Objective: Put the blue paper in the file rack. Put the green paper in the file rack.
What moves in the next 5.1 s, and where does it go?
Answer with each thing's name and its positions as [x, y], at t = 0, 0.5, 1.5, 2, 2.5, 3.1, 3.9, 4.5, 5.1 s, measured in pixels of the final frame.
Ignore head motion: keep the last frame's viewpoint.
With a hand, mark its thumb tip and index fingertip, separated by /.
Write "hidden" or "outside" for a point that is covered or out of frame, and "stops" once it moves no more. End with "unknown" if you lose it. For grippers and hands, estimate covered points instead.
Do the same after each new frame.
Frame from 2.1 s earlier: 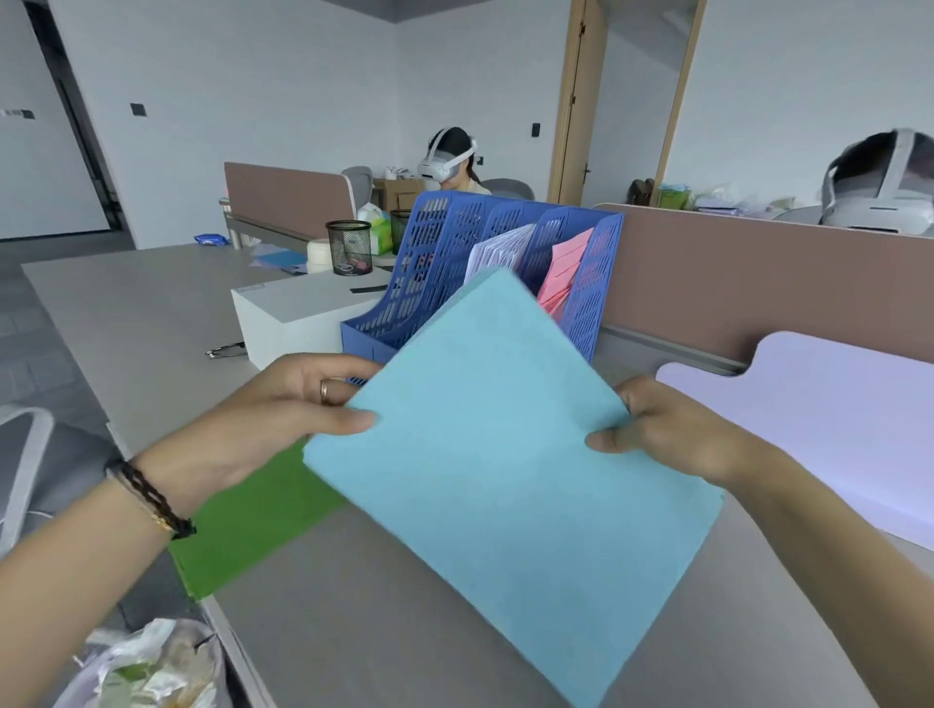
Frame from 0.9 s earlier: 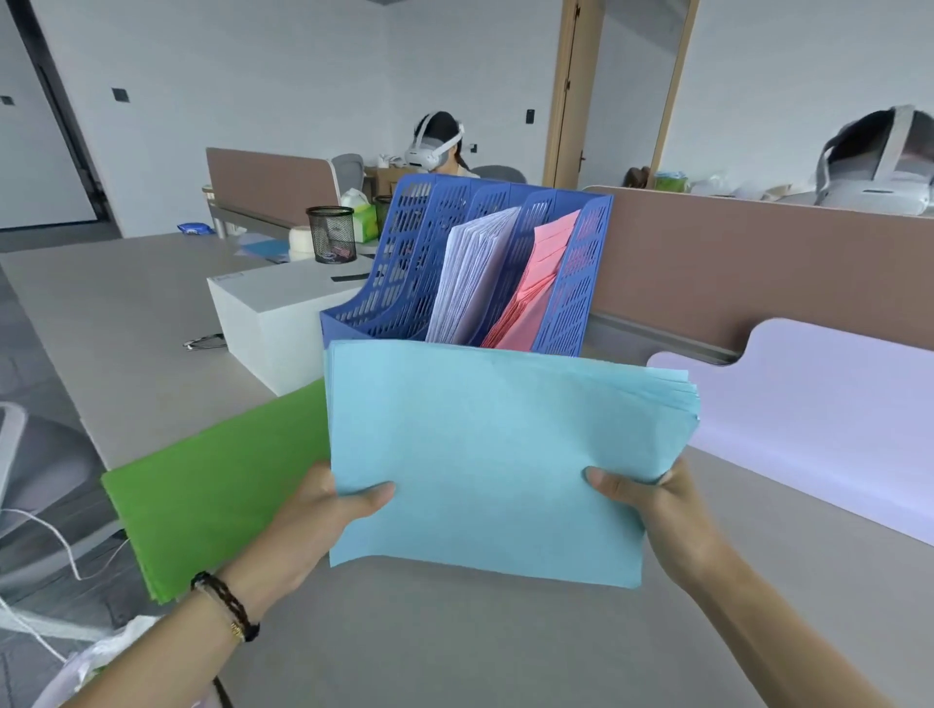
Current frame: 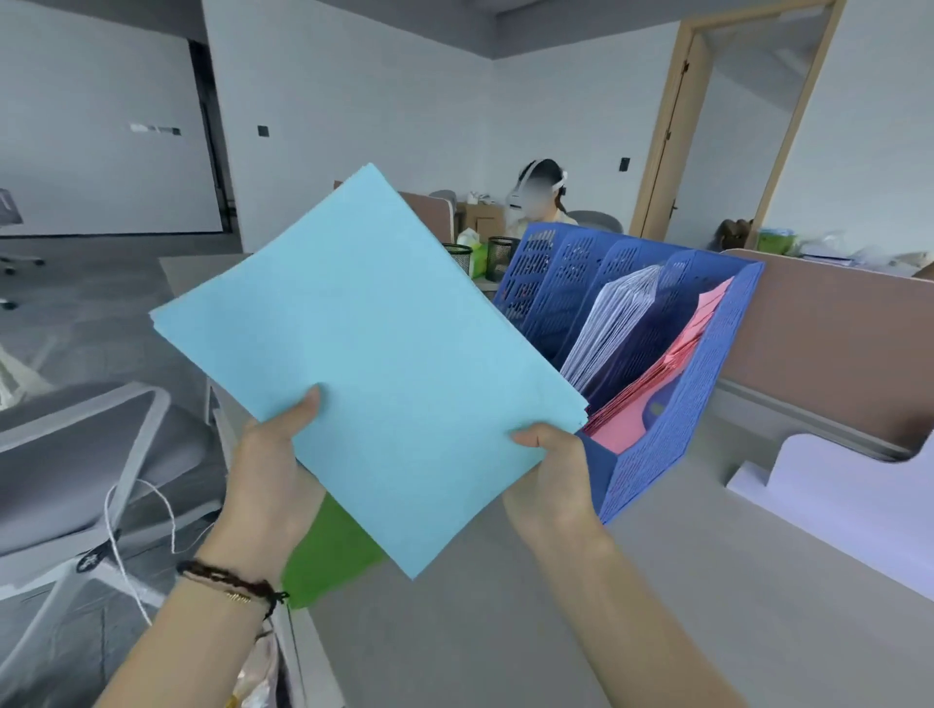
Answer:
stack of light blue paper: [376, 372] [439, 236] [557, 270] [558, 293] [541, 309] stops
stack of green paper: [333, 552] [333, 552] [333, 552] [333, 552] [333, 552] [333, 552] [365, 501] [362, 502] [663, 632]
left hand: [321, 393]/[325, 360] [403, 232]/[402, 218] [530, 286]/[544, 275] [536, 338]/[550, 326] [455, 338]/[470, 334] [353, 434]/[351, 431] [367, 436]/[339, 425] [369, 416]/[388, 397] [466, 480]/[461, 430]
right hand: [506, 440]/[498, 403] [494, 334]/[548, 323] [522, 331]/[543, 321] [551, 321]/[533, 321] [525, 381]/[532, 362] [431, 504]/[425, 483] [437, 520]/[428, 496] [470, 500]/[477, 515] [589, 463]/[598, 422]

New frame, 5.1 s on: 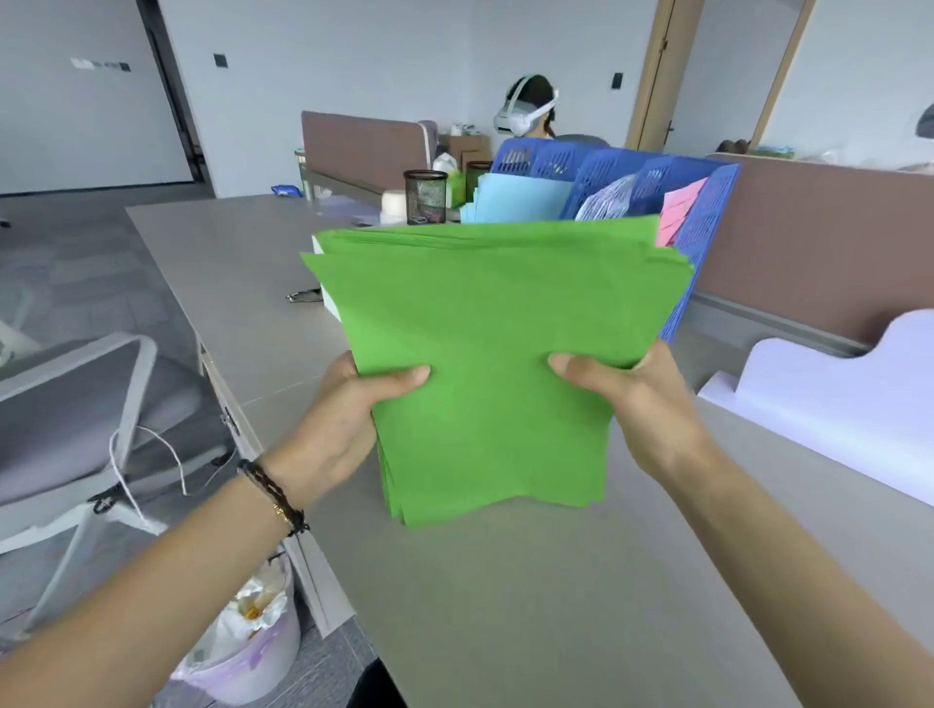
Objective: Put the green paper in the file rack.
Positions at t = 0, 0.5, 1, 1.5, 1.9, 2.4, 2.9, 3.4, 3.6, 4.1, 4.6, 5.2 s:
stack of green paper: [493, 365] [536, 383] [541, 359] [554, 365] [548, 453] [542, 441] [582, 421] [539, 377] [462, 314] [291, 200] [382, 155] [492, 155]
left hand: [436, 386]/[431, 343] [476, 395]/[488, 372] [492, 442]/[479, 411] [497, 482]/[498, 461] [442, 362]/[440, 303] [467, 412]/[462, 384] [497, 430]/[497, 401] [431, 400]/[437, 383] [353, 365]/[367, 330] [290, 247]/[287, 211] [358, 172]/[361, 155] [460, 185]/[464, 180]
right hand: [551, 363]/[559, 322] [585, 363]/[583, 357] [585, 420]/[590, 389] [585, 441]/[583, 427] [627, 449]/[624, 443] [682, 425]/[658, 392] [694, 456]/[693, 404] [635, 399]/[641, 369] [548, 368]/[555, 345] [397, 282]/[398, 258] [440, 241]/[494, 224] [482, 211]/[492, 211]

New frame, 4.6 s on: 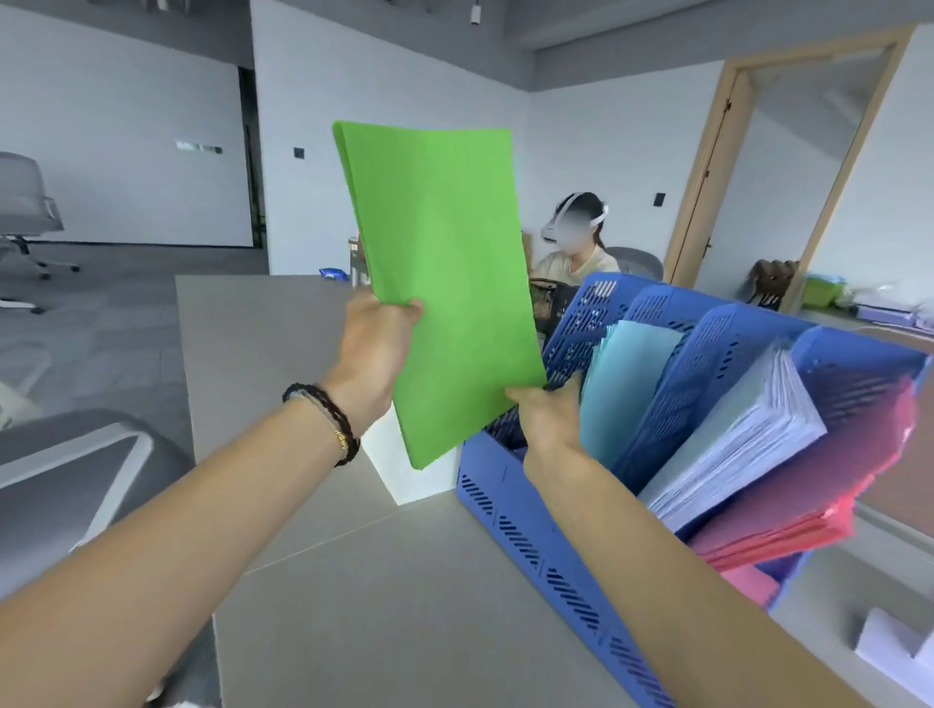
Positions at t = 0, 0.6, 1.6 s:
stack of green paper: [450, 285] [580, 295] [564, 377]
left hand: [420, 308]/[428, 290] [537, 324]/[544, 321] [519, 401]/[551, 353]
right hand: [506, 390]/[571, 370] [562, 359]/[570, 354] [577, 393]/[579, 377]

